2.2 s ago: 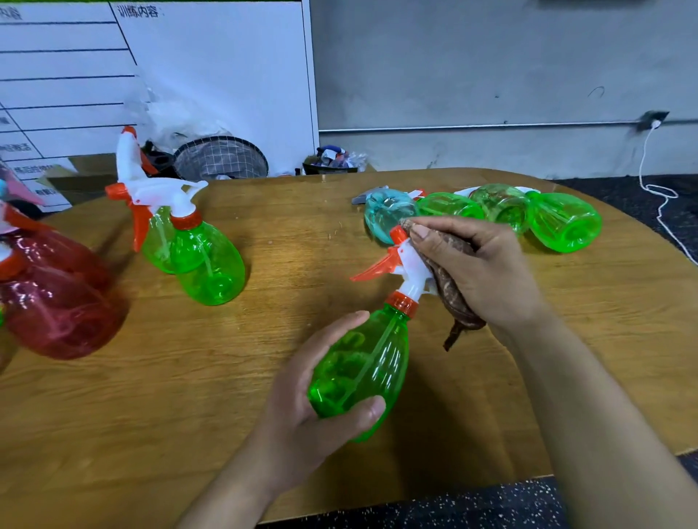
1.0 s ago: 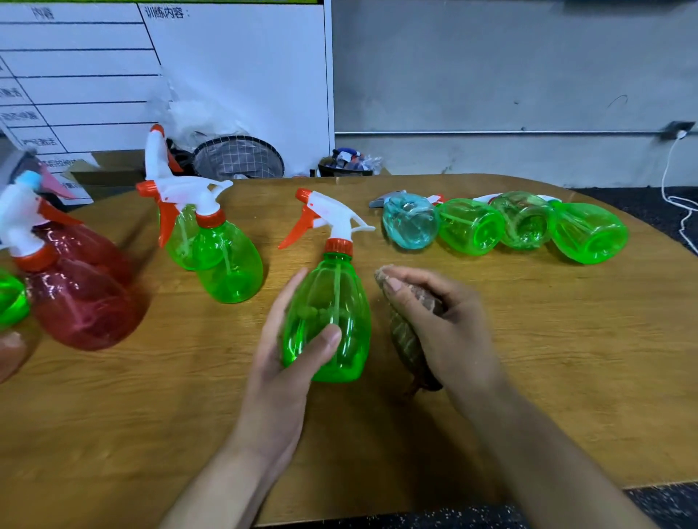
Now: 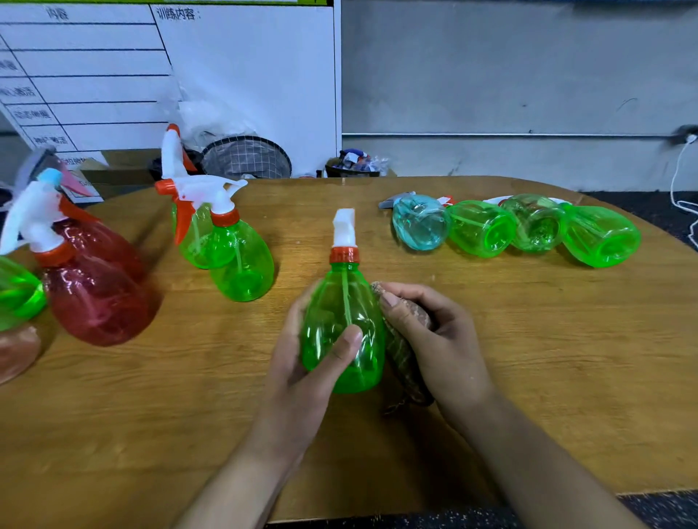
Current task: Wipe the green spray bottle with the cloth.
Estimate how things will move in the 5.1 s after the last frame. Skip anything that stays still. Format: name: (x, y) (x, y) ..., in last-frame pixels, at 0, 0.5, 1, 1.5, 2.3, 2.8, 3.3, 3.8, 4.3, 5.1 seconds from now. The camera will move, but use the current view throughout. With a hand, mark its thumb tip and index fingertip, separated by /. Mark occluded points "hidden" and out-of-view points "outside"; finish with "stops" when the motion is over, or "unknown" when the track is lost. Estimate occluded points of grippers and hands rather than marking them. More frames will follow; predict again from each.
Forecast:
green spray bottle: (344, 311) (351, 304) (350, 310) (347, 319) (387, 337) (386, 339) (387, 337) (388, 339) (387, 336) (382, 332)
brown checked cloth: (402, 347) (409, 341) (409, 321) (408, 305) (445, 275) (440, 282) (460, 278) (434, 287) (452, 279) (461, 308)
left hand: (366, 331)/(339, 282) (316, 315)/(329, 281) (372, 342)/(338, 283) (391, 373)/(349, 300) (424, 403)/(369, 302) (427, 406)/(368, 302) (427, 404)/(370, 303) (429, 402)/(370, 301) (429, 401)/(371, 301) (423, 394)/(365, 298)
right hand: (390, 302)/(381, 290) (395, 301)/(387, 286) (385, 304)/(384, 284) (383, 298)/(382, 275) (418, 262)/(413, 244) (408, 272)/(404, 256) (443, 252)/(445, 235) (404, 277)/(401, 261) (429, 258)/(429, 242) (429, 288)/(429, 284)

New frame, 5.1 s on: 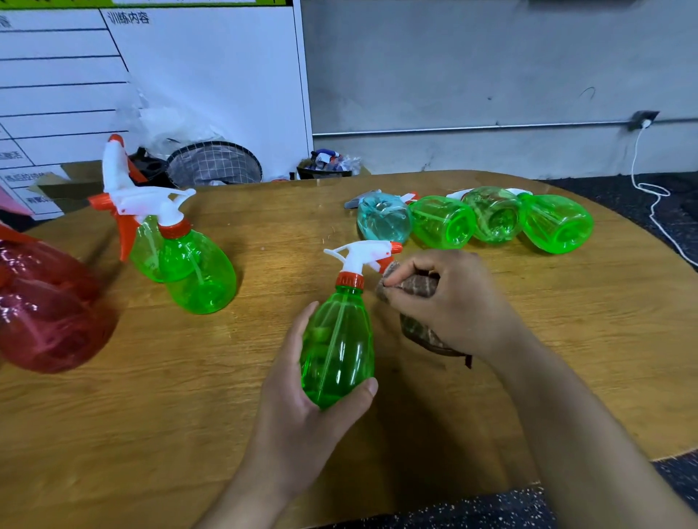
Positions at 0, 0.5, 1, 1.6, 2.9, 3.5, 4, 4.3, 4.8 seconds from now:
green spray bottle: (339, 336) (339, 336) (342, 336) (291, 307) (285, 310) (280, 297) (273, 300) (283, 310) (280, 307)
brown checked cloth: (420, 305) (437, 292) (428, 283) (373, 339) (350, 302) (276, 339) (363, 299) (344, 300) (341, 319)
left hand: (381, 395)/(322, 302) (382, 398)/(322, 303) (382, 399)/(322, 300) (334, 350)/(280, 279) (329, 354)/(276, 265) (277, 326)/(254, 263) (318, 339)/(249, 258) (332, 354)/(274, 264) (321, 347)/(264, 262)
right hand: (387, 287)/(387, 283) (408, 256)/(411, 249) (407, 248)/(410, 237) (339, 337)/(333, 323) (330, 294)/(328, 276) (268, 346)/(263, 336) (347, 293)/(345, 278) (322, 290)/(321, 273) (327, 314)/(323, 303)

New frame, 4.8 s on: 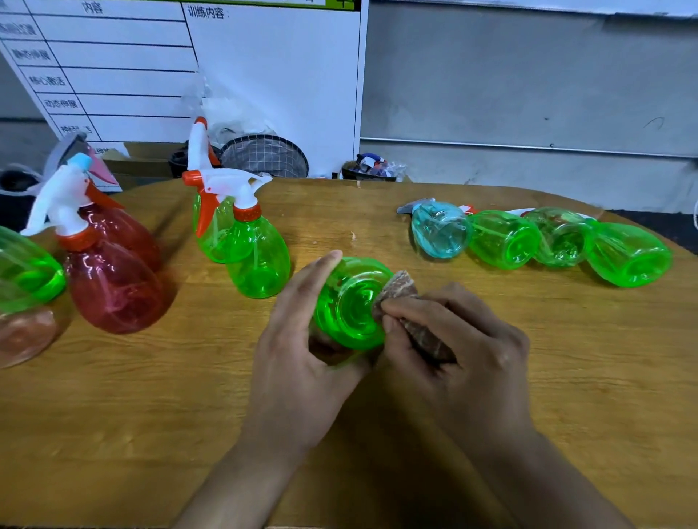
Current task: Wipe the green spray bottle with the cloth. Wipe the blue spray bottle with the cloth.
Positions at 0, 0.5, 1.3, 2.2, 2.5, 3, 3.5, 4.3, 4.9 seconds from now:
green spray bottle: (354, 301) (354, 302) (367, 307) (278, 311) (201, 299) (202, 280) stops
brown checked cloth: (412, 322) (384, 331) (418, 353) (333, 358) (264, 356) (267, 356) (416, 344) (525, 299) (596, 239)
blue spray bottle: (438, 228) (438, 228) (438, 228) (438, 228) (438, 228) (438, 228) (438, 228) (445, 225) (558, 64)
left hand: (383, 347)/(339, 255) (376, 343)/(339, 254) (405, 368)/(368, 282) (305, 342)/(255, 283) (219, 320)/(169, 271) (213, 300)/(153, 263) (343, 315)/(290, 276) (461, 250)/(447, 199) (630, 98)/(475, 71)
right hand: (399, 315)/(394, 303) (374, 326)/(366, 316) (412, 298)/(401, 300) (325, 305)/(317, 304) (249, 309)/(242, 307) (248, 316)/(241, 310) (399, 299)/(394, 294) (517, 253)/(512, 249) (642, 167)/(643, 129)

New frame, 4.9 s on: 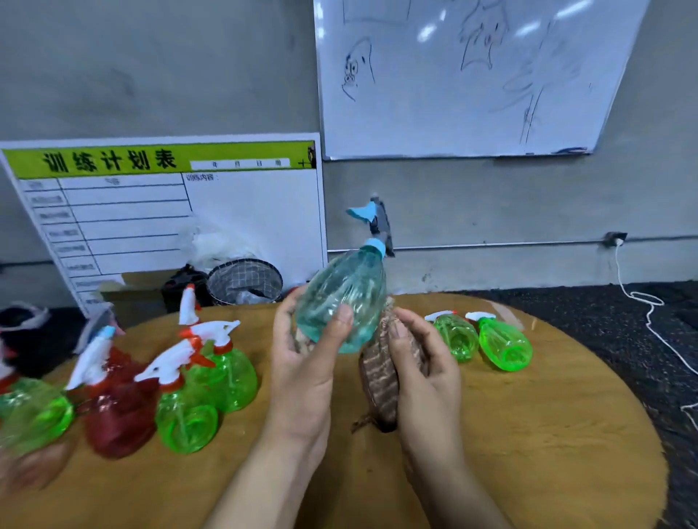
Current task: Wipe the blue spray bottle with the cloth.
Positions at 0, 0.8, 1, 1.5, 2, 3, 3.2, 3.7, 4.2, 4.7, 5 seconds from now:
brown checked cloth: (381, 369) hidden hidden hidden outside outside outside outside outside outside outside
blue spray bottle: (347, 292) hidden hidden hidden outside outside outside outside outside outside outside

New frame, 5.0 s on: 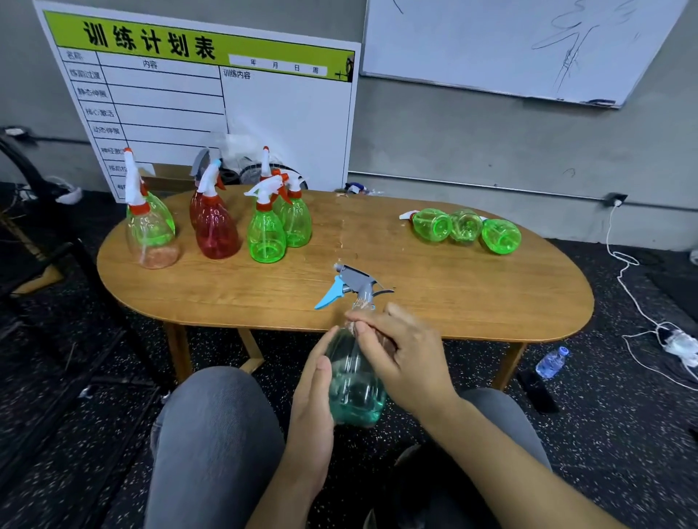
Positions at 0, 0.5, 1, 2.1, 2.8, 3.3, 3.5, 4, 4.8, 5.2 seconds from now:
brown checked cloth: (376, 327) (348, 378) (378, 314) (334, 391) (336, 396) (375, 321) (389, 314) (347, 354) (334, 398) (366, 327)
blue spray bottle: (356, 365) (347, 350) (357, 360) (346, 354) (345, 354) (355, 362) (358, 357) (348, 351) (342, 353) (344, 362)
left hand: (325, 349)/(338, 325) (318, 345)/(333, 326) (332, 357)/(339, 324) (313, 357)/(330, 327) (317, 356)/(335, 330) (365, 361)/(345, 330) (356, 356)/(337, 324) (325, 362)/(336, 327) (311, 352)/(325, 322) (318, 353)/(330, 324)
right hand: (363, 319)/(350, 307) (343, 386)/(331, 371) (371, 307)/(359, 296) (330, 413)/(315, 397) (329, 417)/(316, 397) (367, 318)/(355, 307) (387, 304)/(372, 291) (342, 370)/(327, 357) (328, 417)/(313, 399) (355, 314)/(344, 301)

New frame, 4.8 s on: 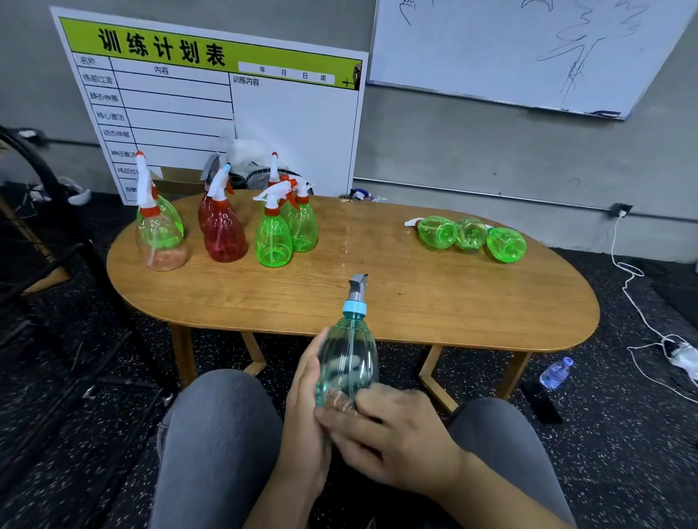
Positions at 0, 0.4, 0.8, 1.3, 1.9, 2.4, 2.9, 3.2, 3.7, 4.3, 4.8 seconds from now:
brown checked cloth: (341, 402) (374, 333) (349, 389) (393, 323) (374, 330) (360, 349) (340, 399) (375, 326) (338, 396) (380, 321) (339, 389)
blue spray bottle: (349, 358) (351, 367) (354, 356) (360, 361) (351, 367) (349, 360) (347, 358) (355, 367) (347, 357) (361, 365) (342, 349)
left hand: (319, 356)/(332, 327) (325, 357)/(337, 329) (324, 359)/(339, 332) (369, 373)/(347, 331) (334, 359)/(335, 327) (326, 359)/(336, 325) (313, 360)/(330, 329) (330, 351)/(336, 326) (317, 353)/(332, 327) (340, 363)/(344, 326) (315, 356)/(327, 323)
right hand: (335, 422)/(321, 403) (363, 319)/(351, 307) (344, 405)/(331, 388) (384, 314)/(370, 297) (360, 328)/(348, 314) (349, 348)/(335, 334) (332, 420)/(319, 403) (357, 316)/(344, 307) (330, 417)/(317, 401) (370, 308)/(359, 297) (333, 406)/(320, 390)

